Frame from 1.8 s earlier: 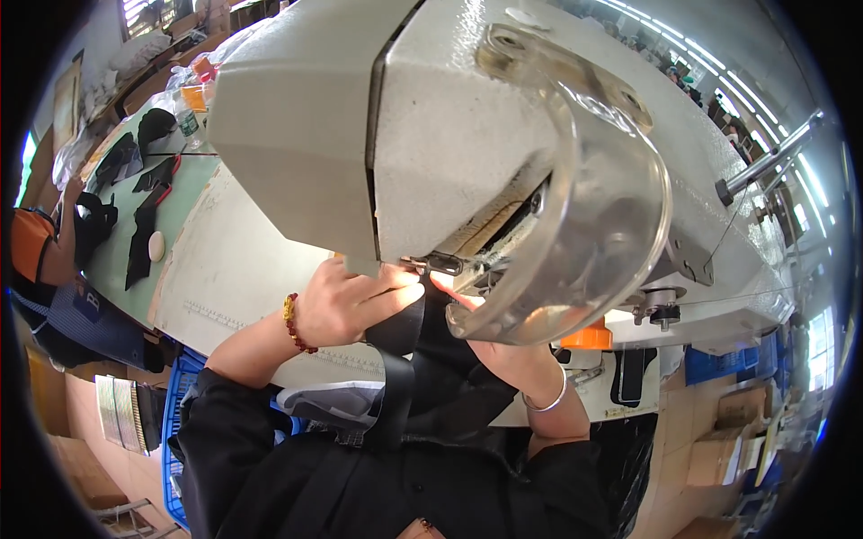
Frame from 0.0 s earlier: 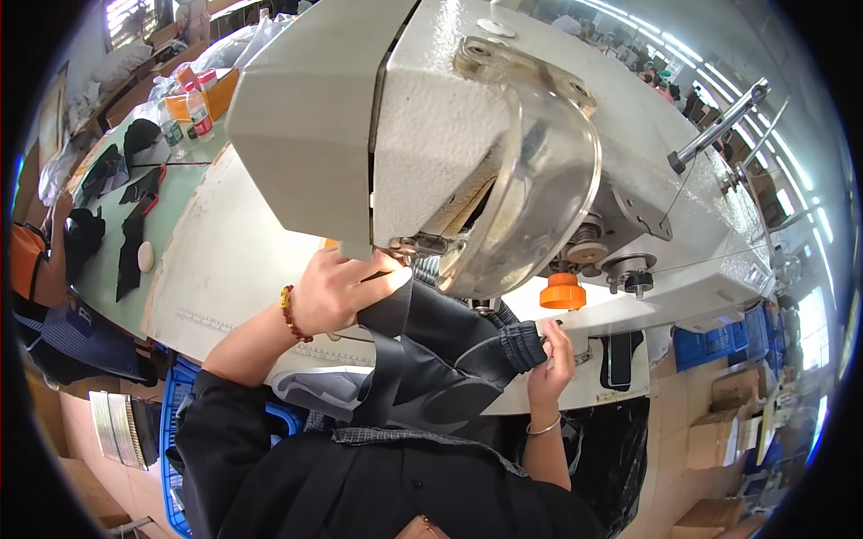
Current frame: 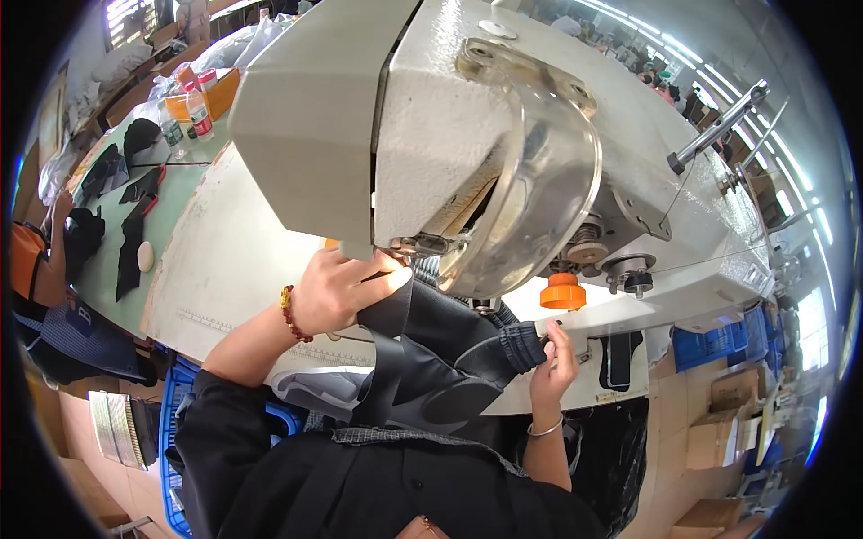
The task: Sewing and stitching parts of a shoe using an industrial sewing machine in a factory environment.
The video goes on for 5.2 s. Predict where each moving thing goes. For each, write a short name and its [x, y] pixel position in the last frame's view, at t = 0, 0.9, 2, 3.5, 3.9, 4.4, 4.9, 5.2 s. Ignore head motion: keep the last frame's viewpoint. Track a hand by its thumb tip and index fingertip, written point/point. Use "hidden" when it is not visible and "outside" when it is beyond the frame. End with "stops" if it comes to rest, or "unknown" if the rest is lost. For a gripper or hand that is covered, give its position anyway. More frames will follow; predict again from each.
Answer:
black shoe upper with leather strip: [438, 350] [419, 354] [419, 357] [424, 363] [425, 366] [421, 366] [418, 358] [416, 366]
left hand: [375, 291]/[400, 278] [374, 294]/[393, 284] [365, 280]/[389, 261] [368, 309]/[393, 285] [377, 316]/[397, 293] [376, 311]/[397, 292] [375, 297]/[401, 276] [378, 290]/[393, 267]
right hand: [547, 340]/[548, 324] [454, 275]/[473, 262] [454, 313]/[465, 303] [445, 315]/[446, 306] [454, 317]/[453, 310] [455, 327]/[449, 311] [465, 313]/[441, 294] [467, 308]/[442, 282]

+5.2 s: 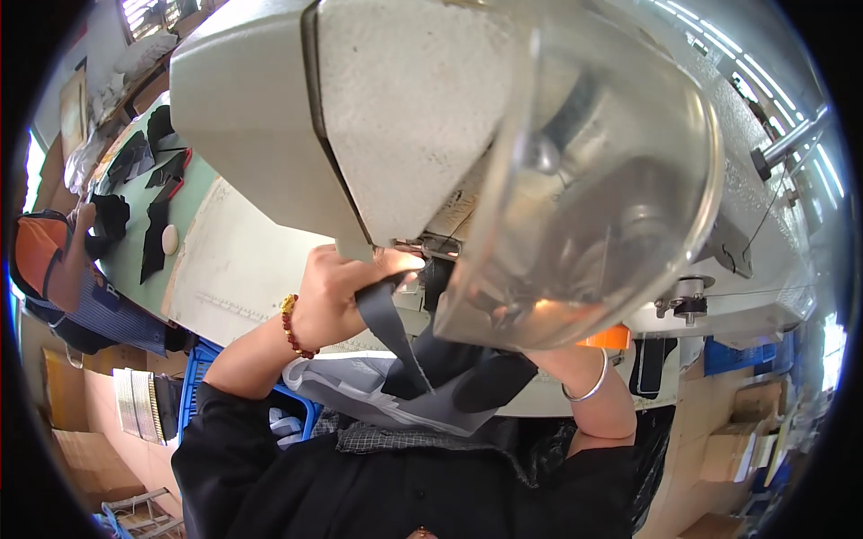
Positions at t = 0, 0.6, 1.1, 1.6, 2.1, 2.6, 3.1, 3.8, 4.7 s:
black shoe upper with leather strip: [434, 367] [440, 364] [434, 352] [437, 354] [448, 329] [502, 317] [455, 310] [443, 332] [424, 326]
left hand: [398, 282]/[414, 259] [402, 313]/[419, 295] [414, 291]/[426, 276] [405, 287]/[424, 268] [411, 324]/[405, 298] [431, 333]/[445, 322] [396, 334]/[413, 310] [387, 275]/[397, 267] [390, 303]/[411, 295]
right hand: [495, 305]/[469, 276] [482, 322]/[465, 289] [484, 317]/[476, 282] [473, 323]/[476, 279] [443, 371]/[464, 339] [422, 389]/[420, 357] [469, 366]/[480, 345] [464, 370]/[470, 354] [435, 375]/[445, 365]

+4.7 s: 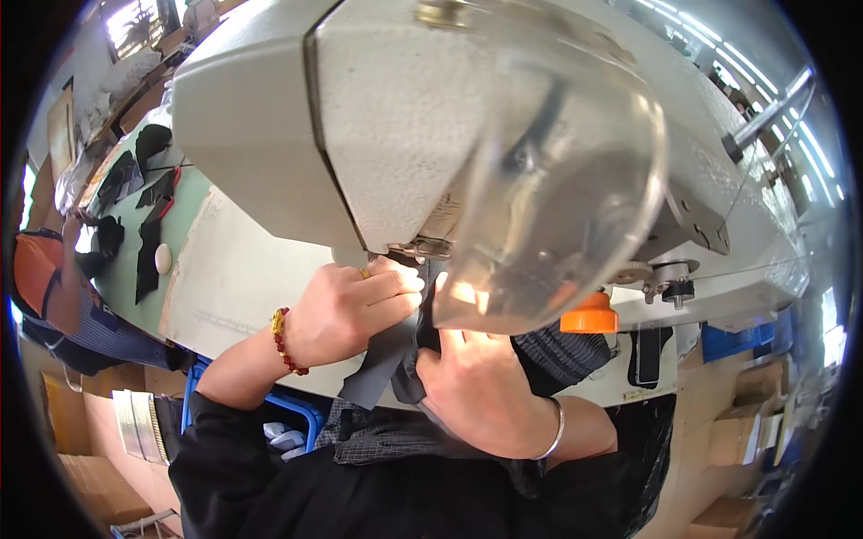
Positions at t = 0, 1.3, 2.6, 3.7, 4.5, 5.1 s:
black shoe upper with leather strip: [421, 330] [402, 349] [404, 343] [516, 313] [448, 297] [529, 312]
left hand: [385, 310]/[406, 301] [376, 307]/[418, 288] [390, 312]/[406, 300] [434, 303]/[466, 299] [428, 330]/[425, 306] [500, 334]/[514, 305]
right hand: [435, 379]/[443, 368] [428, 361]/[432, 353] [432, 369]/[438, 350] [437, 351]/[444, 334] [468, 327]/[476, 331] [442, 333]/[458, 336]

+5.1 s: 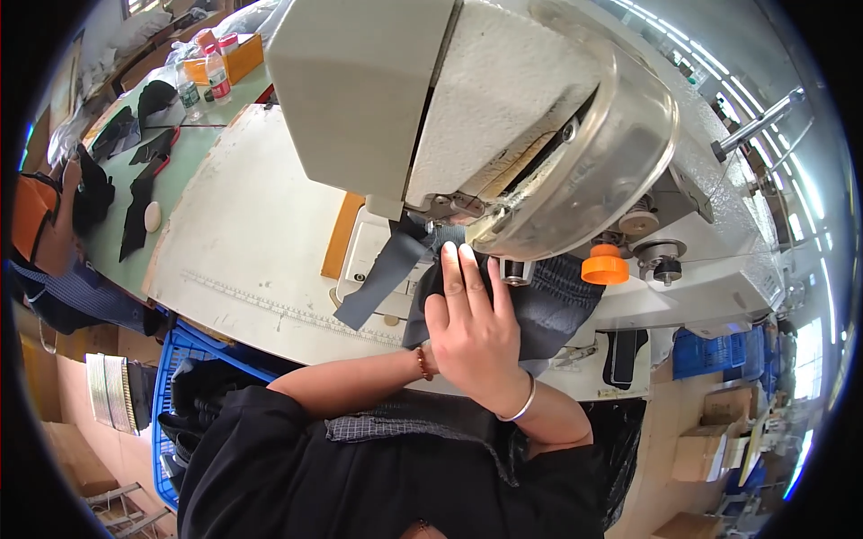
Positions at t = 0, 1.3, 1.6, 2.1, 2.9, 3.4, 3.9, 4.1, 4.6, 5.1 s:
black shoe upper with leather strip: [519, 296] [406, 293] [401, 290] [402, 285] [390, 322] [424, 273] [428, 283] [428, 283] [427, 290] [424, 294]
left hand: [488, 318]/[503, 292] [377, 273]/[404, 262] [382, 274]/[406, 258] [384, 261]/[413, 247] [399, 279]/[419, 263] [391, 279]/[414, 267] [404, 283]/[421, 262] [409, 285]/[425, 263] [405, 246]/[403, 236] [406, 251]/[405, 232]
right hand: [438, 306]/[453, 311] [413, 306]/[426, 308] [413, 301]/[424, 298] [431, 303]/[433, 303] [412, 319]/[409, 291] [428, 307]/[430, 286] [430, 310]/[425, 279] [440, 319]/[433, 289] [440, 320]/[437, 288] [446, 331]/[441, 296]

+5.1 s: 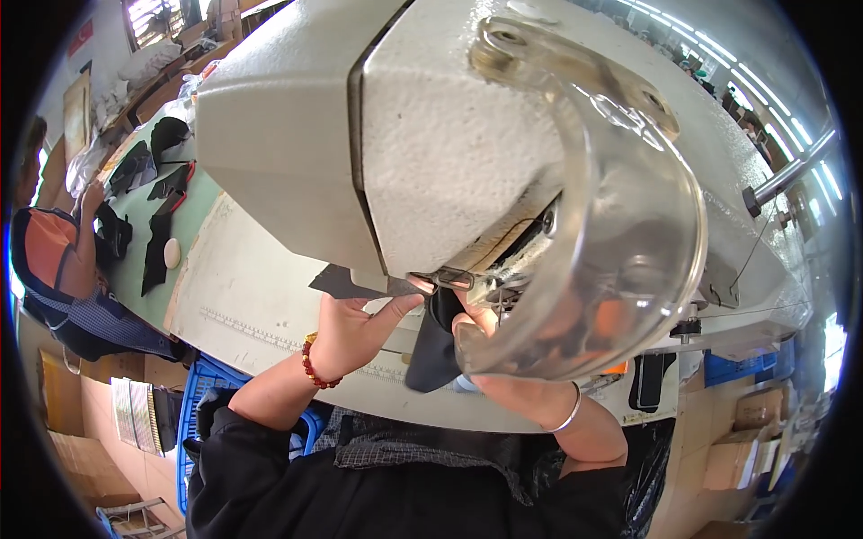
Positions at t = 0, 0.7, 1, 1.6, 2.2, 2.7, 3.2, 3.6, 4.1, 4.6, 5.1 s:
black shoe upper with leather strip: [437, 337] [425, 325] [419, 320] [438, 319] [432, 312] [431, 318] [435, 334] [443, 341] [444, 343] [453, 339] [445, 314]
left hand: [415, 297]/[413, 277] [394, 310]/[390, 303] [388, 297]/[392, 277] [395, 310]/[435, 288] [402, 284]/[403, 282] [407, 297]/[423, 280] [391, 318]/[424, 306] [405, 323]/[427, 311] [405, 315]/[425, 304] [409, 315]/[422, 306] [403, 295]/[418, 285]
right hand: [462, 370]/[456, 336] [474, 344]/[455, 320] [464, 334]/[466, 317] [464, 331]/[458, 309] [468, 351]/[443, 304] [503, 307]/[453, 295] [487, 323]/[448, 299] [487, 329]/[463, 302] [496, 343]/[457, 301] [507, 337]/[471, 296] [496, 316]/[470, 293]

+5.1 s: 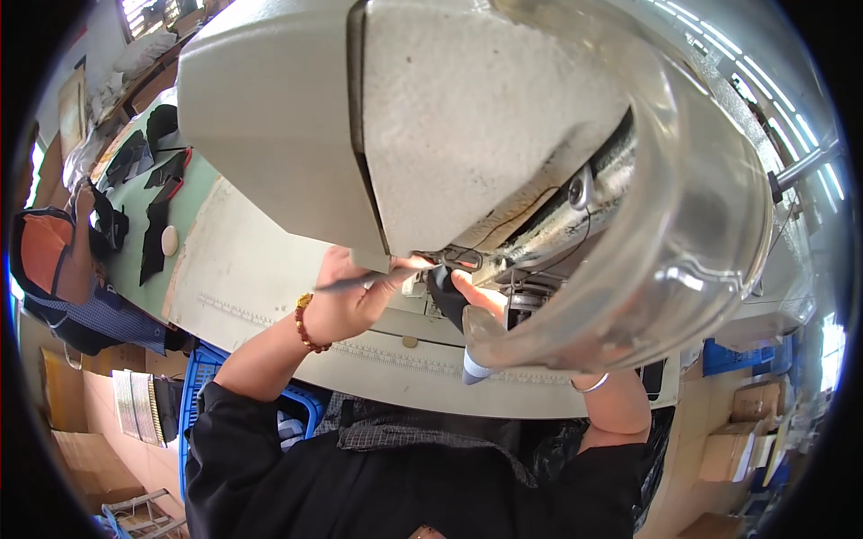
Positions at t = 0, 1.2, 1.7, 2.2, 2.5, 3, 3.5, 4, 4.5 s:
black shoe upper with leather strip: [448, 296] [458, 302] [445, 325] [462, 333] [439, 342] [447, 349] [439, 331] [449, 333] [452, 328]
left hand: [404, 277]/[420, 266] [400, 286]/[417, 288] [412, 276]/[420, 265] [406, 291]/[416, 282] [395, 303]/[436, 284] [407, 291]/[426, 275] [407, 300]/[428, 292] [411, 316]/[426, 304] [415, 304]/[431, 293]
right hand: [500, 299]/[473, 275] [502, 320]/[489, 303] [462, 322]/[464, 311] [478, 327]/[474, 320] [462, 339]/[451, 332] [460, 337]/[455, 314] [460, 339]/[462, 327] [468, 335]/[456, 294] [473, 320]/[456, 294]

